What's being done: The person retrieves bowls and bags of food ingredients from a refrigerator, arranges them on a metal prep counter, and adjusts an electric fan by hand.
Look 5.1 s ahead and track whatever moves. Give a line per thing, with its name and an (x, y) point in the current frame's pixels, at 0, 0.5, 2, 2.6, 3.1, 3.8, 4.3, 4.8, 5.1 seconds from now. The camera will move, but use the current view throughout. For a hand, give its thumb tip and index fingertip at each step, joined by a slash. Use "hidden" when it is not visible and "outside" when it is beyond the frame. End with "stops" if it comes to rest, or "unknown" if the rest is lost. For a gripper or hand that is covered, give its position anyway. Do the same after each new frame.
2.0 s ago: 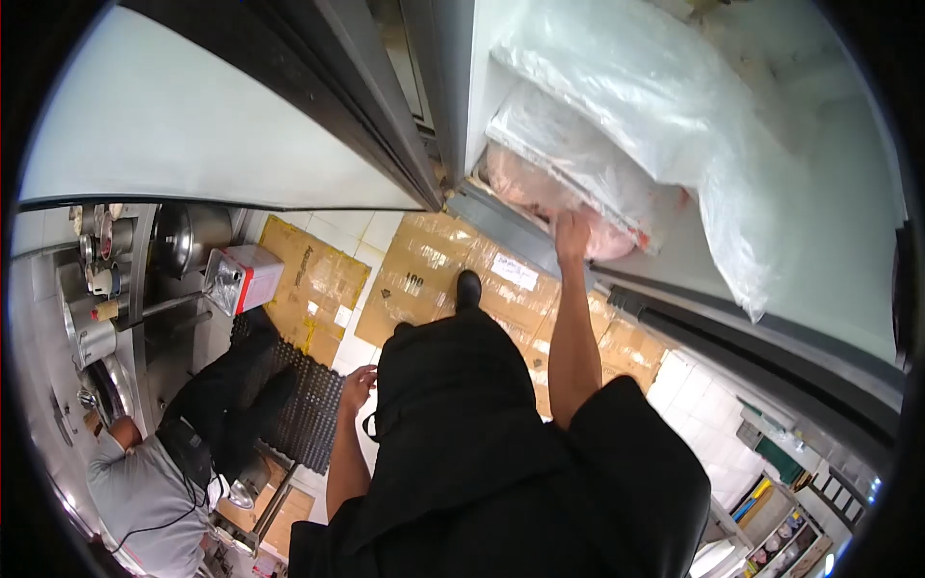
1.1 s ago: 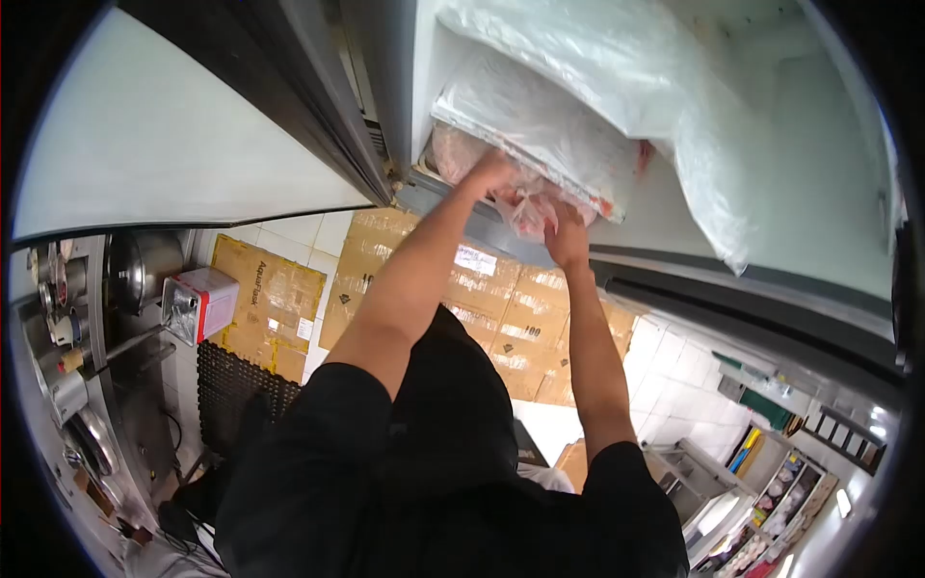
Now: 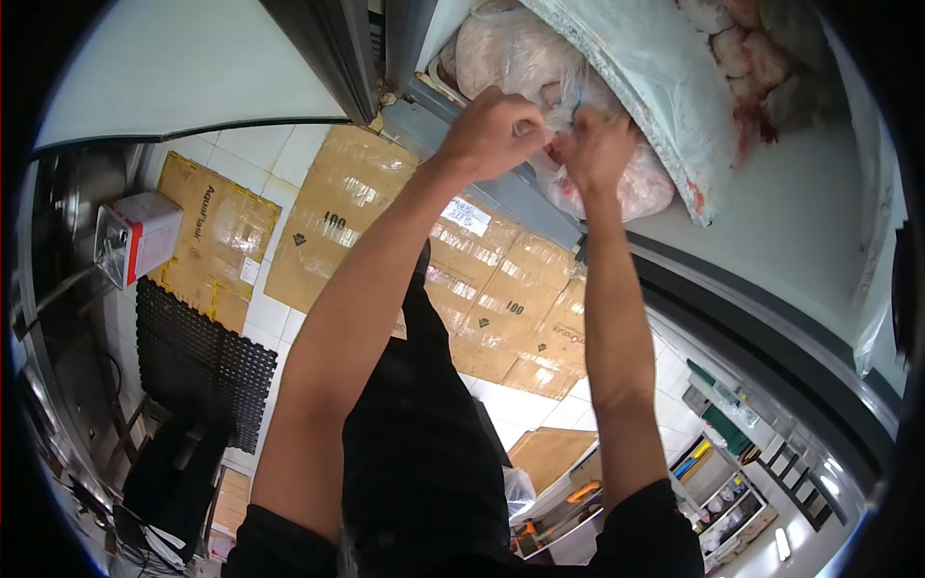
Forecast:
clear plastic bag of raw meat: (556, 94) (553, 120) hidden hidden hidden hidden hidden hidden hidden
left hand: (540, 124)/(541, 112) (523, 106)/(523, 101) unknown
right hand: (559, 137)/(574, 104) (567, 210)/(578, 193) (141, 184)/(145, 176) (85, 196)/(97, 181) unknown

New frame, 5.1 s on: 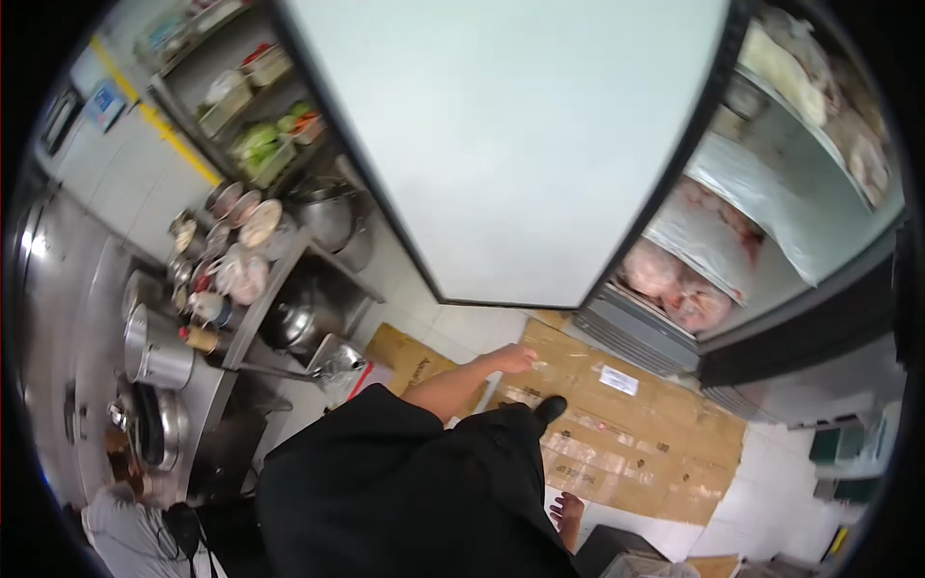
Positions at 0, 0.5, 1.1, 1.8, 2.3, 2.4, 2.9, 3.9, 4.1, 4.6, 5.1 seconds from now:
steel bowl heaped with bagged meat: hidden (739, 95) (739, 95) (741, 94) (780, 166) (785, 184) (796, 203) (757, 255) (649, 290) (331, 288) (235, 217)
deep steel bowl of wrapped pink meat: hidden (718, 114) (718, 114) (718, 114) (718, 114) (718, 114) (721, 124) (583, 391) (494, 432) (384, 425) (288, 339)
left hand: (531, 367)/(534, 361) (624, 358)/(625, 353) (544, 471)/(542, 466) (637, 353)/(636, 344) (739, 237)/(741, 232) (761, 189)/(760, 184) (730, 121)/(717, 98) (609, 413)/(584, 406) (522, 453)/(496, 444) (405, 430)/(385, 438) (295, 343)/(281, 349)
right hand: (566, 495)/(561, 491) (627, 509)/(616, 513) (694, 402)/(687, 393) (749, 100)/(762, 95) (789, 195)/(799, 196) (793, 206)/(803, 207) (793, 228)/(806, 232) (771, 282)/(775, 258) (683, 322)/(680, 274) (356, 297)/(356, 270) (252, 222)/(253, 205)

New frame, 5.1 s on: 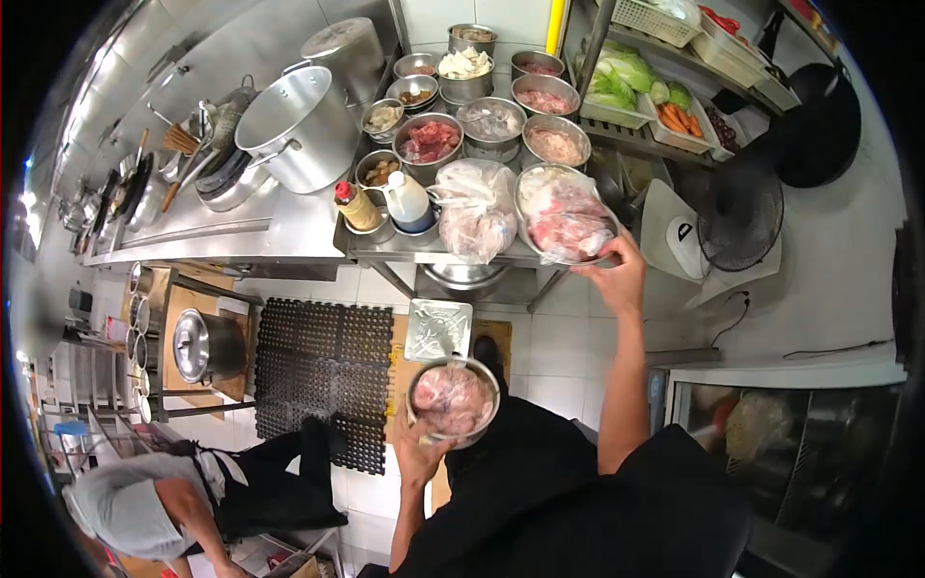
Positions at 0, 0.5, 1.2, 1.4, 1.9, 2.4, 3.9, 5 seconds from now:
steel bowl heaped with bagged meat: (568, 220) (578, 167) (583, 156) (580, 164) stops
deep steel bowl of wrapped pink meat: (452, 400) (486, 239) (492, 201) (490, 208) (477, 221) (470, 223) (518, 163) (522, 162)
steel cup holding a white-topped sauce jug: (409, 204) (409, 204) (409, 204) (409, 204) (409, 204) (409, 204) (409, 200) (272, 215)
left hand: (457, 442)/(438, 425) (485, 273)/(464, 256) (521, 218)/(496, 211) (511, 224)/(488, 217) (492, 237)/(466, 233) (490, 236)/(463, 234) (400, 234)/(399, 243) (276, 244)/(281, 254)
right hand: (576, 269)/(603, 260) (603, 212)/(609, 202) (618, 171)/(610, 159) (626, 171)/(611, 162) (509, 115)/(503, 114) (510, 106)/(509, 106) (528, 128)/(528, 121) (536, 130)/(536, 126)

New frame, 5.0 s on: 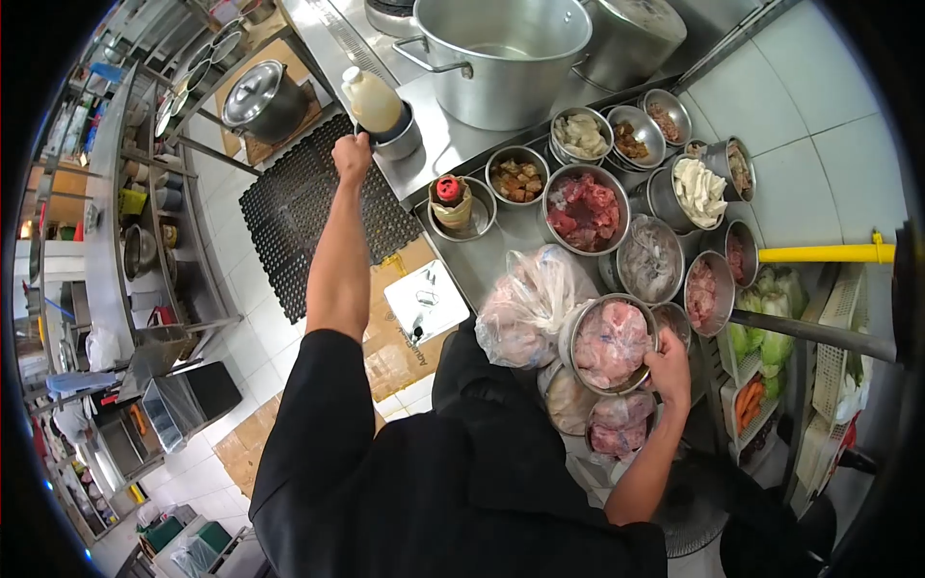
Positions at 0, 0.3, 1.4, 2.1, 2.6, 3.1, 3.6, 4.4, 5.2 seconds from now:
deep steel bowl of wrapped pink meat: (611, 344) (612, 333) (597, 324) (475, 234) (473, 233) (476, 237) (485, 207) (507, 191) (507, 196)
steel cup holding a white-topped sauce jug: (382, 113) (398, 94) stops
steel cup holding a red-capped bottle: (457, 205) (457, 205) (361, 147) (372, 152) stops
small steel bowl of brown fried pieces: (516, 178) (516, 178) (516, 178) (516, 178) (516, 178) (511, 175) (574, 145) (702, 404) (695, 423)
left hand: (364, 135)/(362, 144) (380, 127)/(385, 139) (341, 154)/(345, 155) (383, 220)/(390, 229) (463, 282)/(452, 260) (460, 282)/(454, 261) (468, 249)/(463, 227) (494, 231)/(483, 212) (605, 397)/(602, 390)
right hand: (650, 353)/(655, 352) (649, 351)/(647, 349) (642, 338)/(645, 347) (510, 240)/(520, 244) (539, 165)/(538, 159) (534, 157)/(532, 146) (612, 136)/(614, 131) (731, 417)/(736, 411) (717, 439)/(722, 434)

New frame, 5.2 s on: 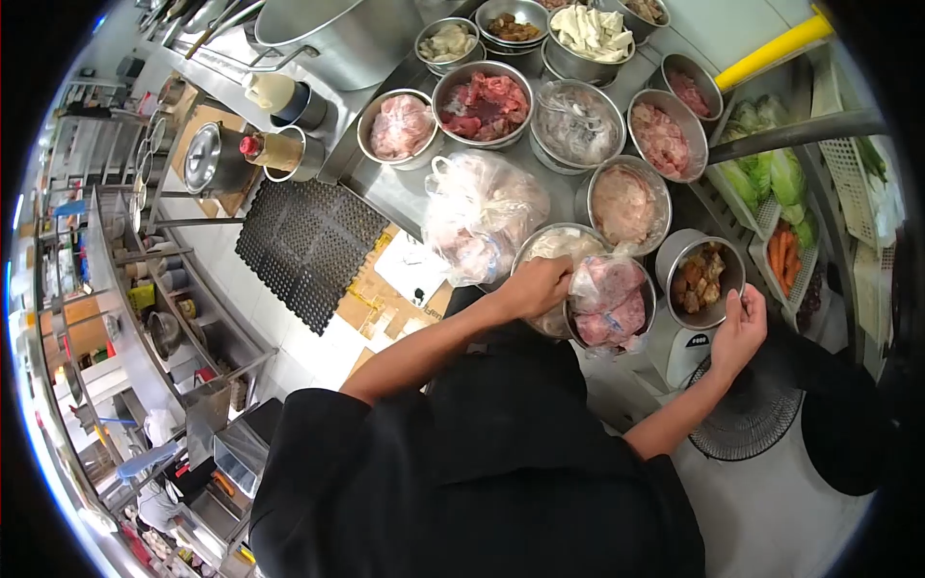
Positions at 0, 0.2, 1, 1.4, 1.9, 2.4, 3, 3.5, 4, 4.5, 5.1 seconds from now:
steel bowl heaped with bagged meat: (608, 302) (614, 304) (489, 261) (399, 206) (407, 201) (396, 201) stops
small steel bowl of brown fried pieces: (701, 279) (697, 280) (694, 262) (599, 202) (519, 189) (456, 174) (453, 154) outside (511, 7) stops
left hand: (570, 278)/(567, 272) (567, 285)/(576, 275) (454, 278)/(463, 266) (372, 223)/(379, 222) (377, 209)/(375, 213) (373, 214)/(378, 221) (417, 192)/(414, 157) (499, 3)/outside (482, 15)/(487, 3) (440, 326)/(454, 320) (397, 481)/(410, 478)
right hand: (735, 291)/(740, 283) (732, 292)/(738, 284) (726, 275)/(732, 267) (638, 199)/(644, 189) (550, 174)/(554, 162) (481, 171)/(489, 166) (492, 159)/(501, 171) (640, 247)/(640, 248) (609, 367)/(613, 366) (541, 424)/(550, 417) (407, 449)/(410, 441)

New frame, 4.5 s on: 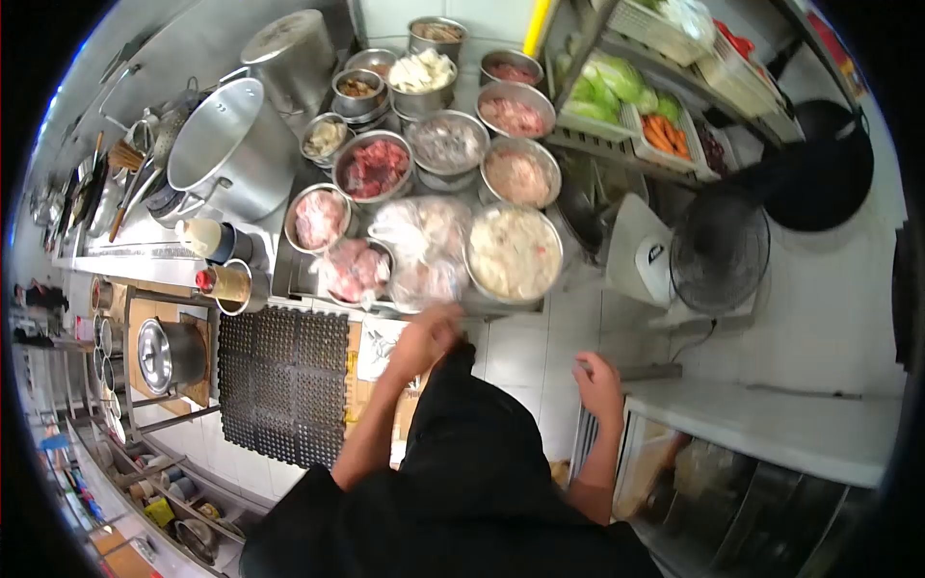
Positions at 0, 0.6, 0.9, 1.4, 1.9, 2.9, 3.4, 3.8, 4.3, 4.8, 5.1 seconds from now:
shallow steel dish of red minced meat: hidden hidden outside outside outside outside (412, 434) (437, 308) (472, 371) (450, 310) (346, 191)
left hand: (438, 334)/(446, 321) (497, 516)/(506, 506) (397, 472)/(398, 463) (435, 544)/(433, 543) outside outside/(476, 577) (369, 438)/(368, 432) (389, 303)/(383, 303) (437, 352)/(431, 349) (403, 314)/(396, 313) (306, 197)/(296, 203)
right hand: (578, 366)/(580, 357) (486, 496)/(483, 486) outside outside outside outside (482, 489)/(496, 464) (528, 475)/(541, 469) (509, 475)/(511, 478) (604, 408)/(602, 405) (619, 402)/(618, 399)

